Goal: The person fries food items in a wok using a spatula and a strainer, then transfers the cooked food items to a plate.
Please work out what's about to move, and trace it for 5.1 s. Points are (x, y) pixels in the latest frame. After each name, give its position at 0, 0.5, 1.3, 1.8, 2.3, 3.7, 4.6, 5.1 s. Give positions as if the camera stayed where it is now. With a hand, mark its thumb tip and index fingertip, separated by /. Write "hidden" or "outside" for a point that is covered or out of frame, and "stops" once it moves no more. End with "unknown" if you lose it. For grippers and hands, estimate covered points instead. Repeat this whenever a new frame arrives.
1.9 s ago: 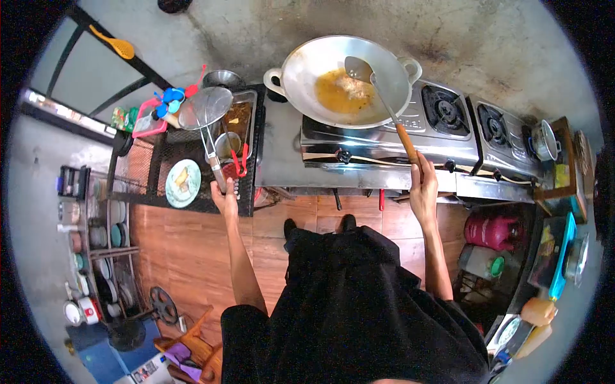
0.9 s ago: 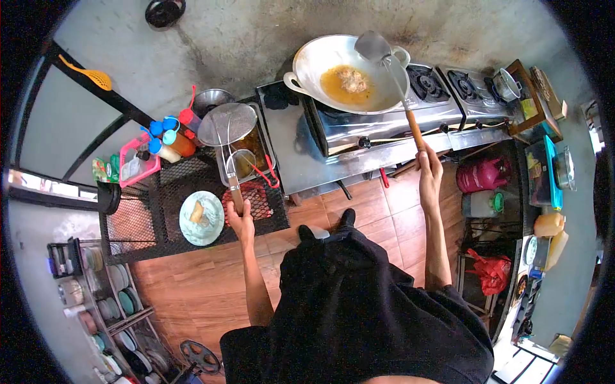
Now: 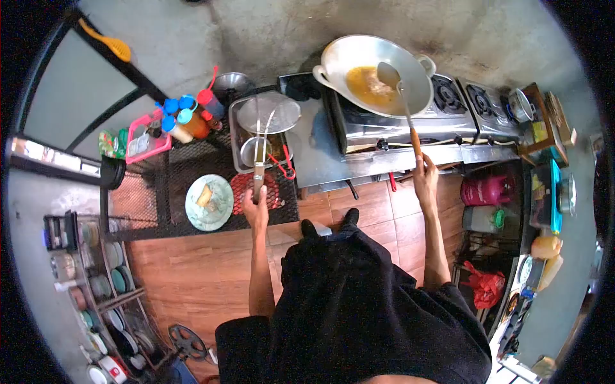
metal spatula with wooden handle: (406, 109) (303, 105) (284, 107) (274, 124) (289, 125) (433, 97) (440, 89) (440, 92)
wire mesh strainer with wooden handle: (265, 125) (261, 135) (257, 134) (252, 134) (248, 131) (241, 97) (386, 40) (381, 52)
piece of fried chicken: (379, 86) (379, 86) (379, 86) (379, 86) (379, 86) (379, 86) (383, 77) (393, 80)
left hand: (263, 187)/(259, 193) (259, 192)/(254, 198) (256, 189)/(250, 196) (252, 191)/(248, 197) (251, 191)/(249, 197) (249, 187)/(251, 193) (358, 52)/(343, 54) (358, 56)/(345, 55)
right hand: (418, 156)/(418, 153) (332, 160)/(333, 153) (310, 154)/(313, 154) (304, 154)/(308, 153) (312, 159)/(315, 158) (454, 142)/(456, 133) (463, 101)/(460, 97) (464, 107)/(460, 100)

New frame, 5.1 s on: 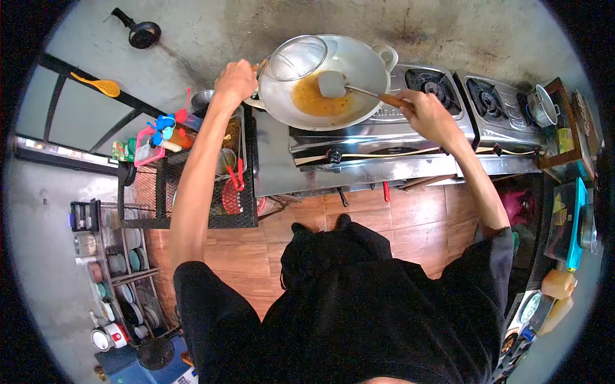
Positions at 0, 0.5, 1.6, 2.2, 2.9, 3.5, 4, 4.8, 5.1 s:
metal spatula with wooden handle: (365, 92) (381, 84) (405, 74) (365, 95) (355, 94) (375, 84) (362, 91) (375, 82) (388, 79)
wire mesh strainer with wooden handle: (287, 60) (297, 77) (281, 60) (259, 59) (261, 58) (274, 70) (274, 70) (298, 87) (310, 95)
piece of fried chicken: (331, 84) (337, 87) (333, 89) (318, 89) (319, 85) (319, 81) (321, 87) (324, 97) (330, 89)
left hand: (253, 75)/(246, 75) (257, 82)/(243, 92) (221, 78)/(219, 95) (213, 85)/(211, 101) (217, 84)/(216, 99) (234, 86)/(226, 102) (234, 88)/(228, 104) (258, 98)/(245, 111) (258, 98)/(250, 113)
right hand: (405, 107)/(402, 98) (414, 103)/(414, 94) (446, 108)/(446, 95) (401, 118)/(398, 107) (391, 118)/(377, 105) (408, 108)/(405, 97) (400, 116)/(388, 100) (410, 103)/(405, 92) (424, 99)/(423, 87)

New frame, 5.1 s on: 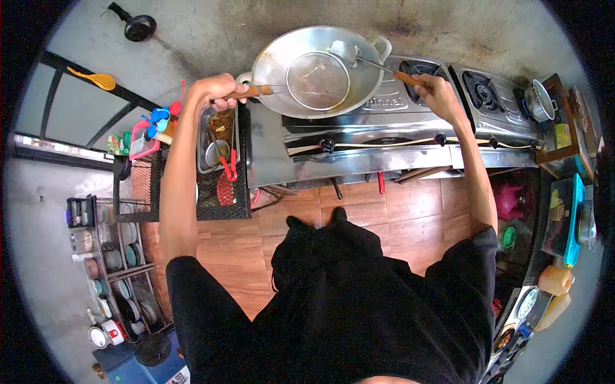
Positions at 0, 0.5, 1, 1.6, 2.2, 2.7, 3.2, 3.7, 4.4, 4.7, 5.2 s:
metal spatula with wooden handle: (381, 67) (383, 66) (353, 71) (353, 80) (348, 75) (362, 77) (372, 73) (377, 71) (359, 81) (366, 71) (371, 74)
wire mesh strainer with wooden handle: (302, 84) (275, 49) (245, 44) (254, 49) (259, 51) (263, 52) (274, 59) (282, 77) (264, 59) (274, 63) (269, 58)
piece of fried chicken: (317, 77) (317, 77) (294, 74) (296, 71) (317, 75) (319, 70) (320, 66) (327, 76) (316, 72) (316, 63) (324, 73)
left hand: (250, 87)/(241, 101) (214, 69)/(213, 85) (199, 71)/(199, 85) (212, 74)/(211, 88) unknown
right hand: (417, 87)/(416, 76) (419, 91)/(418, 78) (389, 100)/(378, 82) (383, 105)/(371, 88) (384, 105)/(373, 89) (395, 103)/(386, 89) (404, 98)/(401, 87) (411, 102)/(411, 89) (394, 105)/(385, 93) (397, 92)/(394, 81) (404, 103)/(402, 89)

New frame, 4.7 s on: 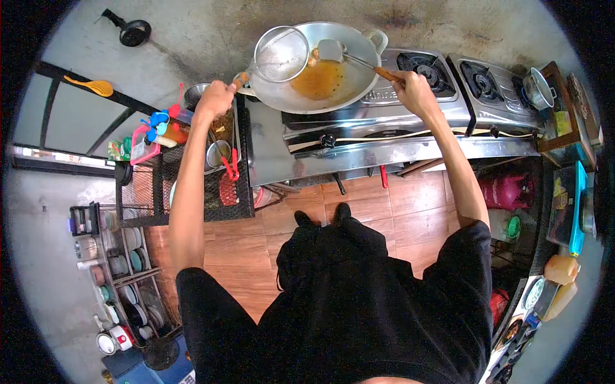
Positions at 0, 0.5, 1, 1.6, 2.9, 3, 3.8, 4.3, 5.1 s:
metal spatula with wooden handle: (363, 63) (369, 66) (357, 64) (371, 55) (355, 66) (360, 64) (370, 62) (375, 57) (359, 70)
wire mesh strainer with wooden handle: (271, 60) (266, 55) (270, 62) (301, 73) (256, 55) (259, 57) (292, 72) (288, 58) (261, 51)
piece of fried chicken: (313, 58) (323, 65) (318, 69) (314, 72) hidden hidden (309, 72) stops
left hand: (235, 82)/(227, 102) (225, 81)/(221, 97) (228, 85)/(225, 101) (250, 89)/(245, 103) (211, 86)/(211, 100) (218, 86)/(217, 100) (246, 88)/(240, 103) (226, 85)/(225, 100) (222, 80)/(221, 95)
right hand: (395, 83)/(392, 72) (403, 93)/(401, 79) (393, 85)/(385, 74) (410, 67)/(405, 58) (389, 90)/(378, 74) (393, 87)/(385, 74) (405, 83)/(403, 72) (413, 80)/(412, 69) (394, 96)/(391, 85)

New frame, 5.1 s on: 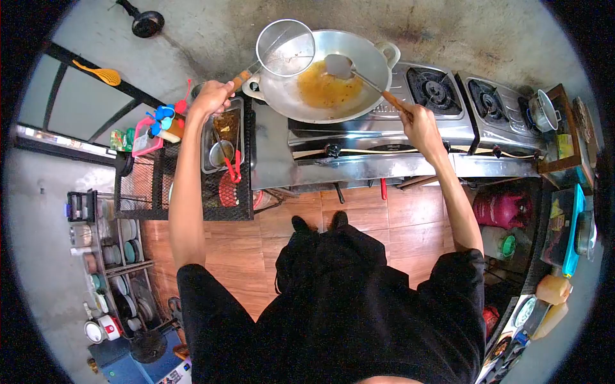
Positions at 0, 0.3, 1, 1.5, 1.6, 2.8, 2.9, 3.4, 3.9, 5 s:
metal spatula with wooden handle: (370, 84) (375, 75) (394, 77) (393, 74) (384, 74) (370, 87) (363, 93) (373, 75) (379, 69) (368, 65)
wire mesh strainer with wooden handle: (274, 56) (281, 55) (301, 81) (288, 55) (280, 50) (273, 59) (273, 60) (273, 64) (292, 75) (280, 73)
piece of fried chicken: (329, 90) (329, 90) (329, 90) (329, 90) (329, 90) (329, 90) (328, 80) (325, 63) (330, 80) (330, 80)
left hand: (232, 82)/(231, 97) (244, 79)/(240, 93) (254, 93)/(246, 106) (228, 82)/(228, 98) (222, 80)/(223, 95) (231, 85)/(229, 99) (231, 85)/(229, 99) (232, 88)/(229, 102) (251, 94)/(247, 108) (238, 96)/(236, 110)
right hand: (403, 113)/(401, 101) (408, 106)/(405, 93) (430, 105)/(431, 93) (430, 107)/(430, 95) (426, 108)/(424, 96) (410, 119)/(408, 105) (404, 124)/(402, 111) (407, 102)/(404, 91) (414, 95)/(413, 83) (405, 86)/(400, 75)

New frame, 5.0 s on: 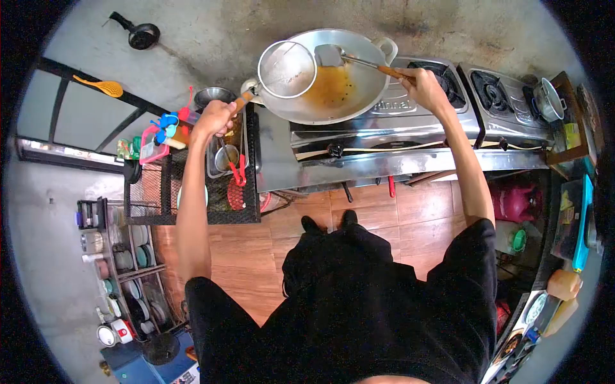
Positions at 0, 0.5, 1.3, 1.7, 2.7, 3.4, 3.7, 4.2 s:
metal spatula with wooden handle: (364, 62) (391, 70) (348, 65) (326, 91) (222, 109) (195, 130) (193, 132) (197, 139)
wire mesh strainer with wooden handle: (276, 76) (311, 82) (260, 67) (262, 77) (167, 103) (205, 140) stops
left hand: (236, 102)/(235, 116) (266, 98)/(260, 113) (229, 110)/(237, 122) (241, 121)/(247, 133) (172, 153)/(178, 156) (208, 186)/(204, 187) stops
right hand: (403, 82)/(397, 70) (432, 93)/(431, 80) (386, 126)/(392, 106) (342, 156)/(356, 138) (245, 174)/(257, 154) (220, 172)/(218, 155) (218, 167)/(212, 152) (222, 171)/(215, 155)

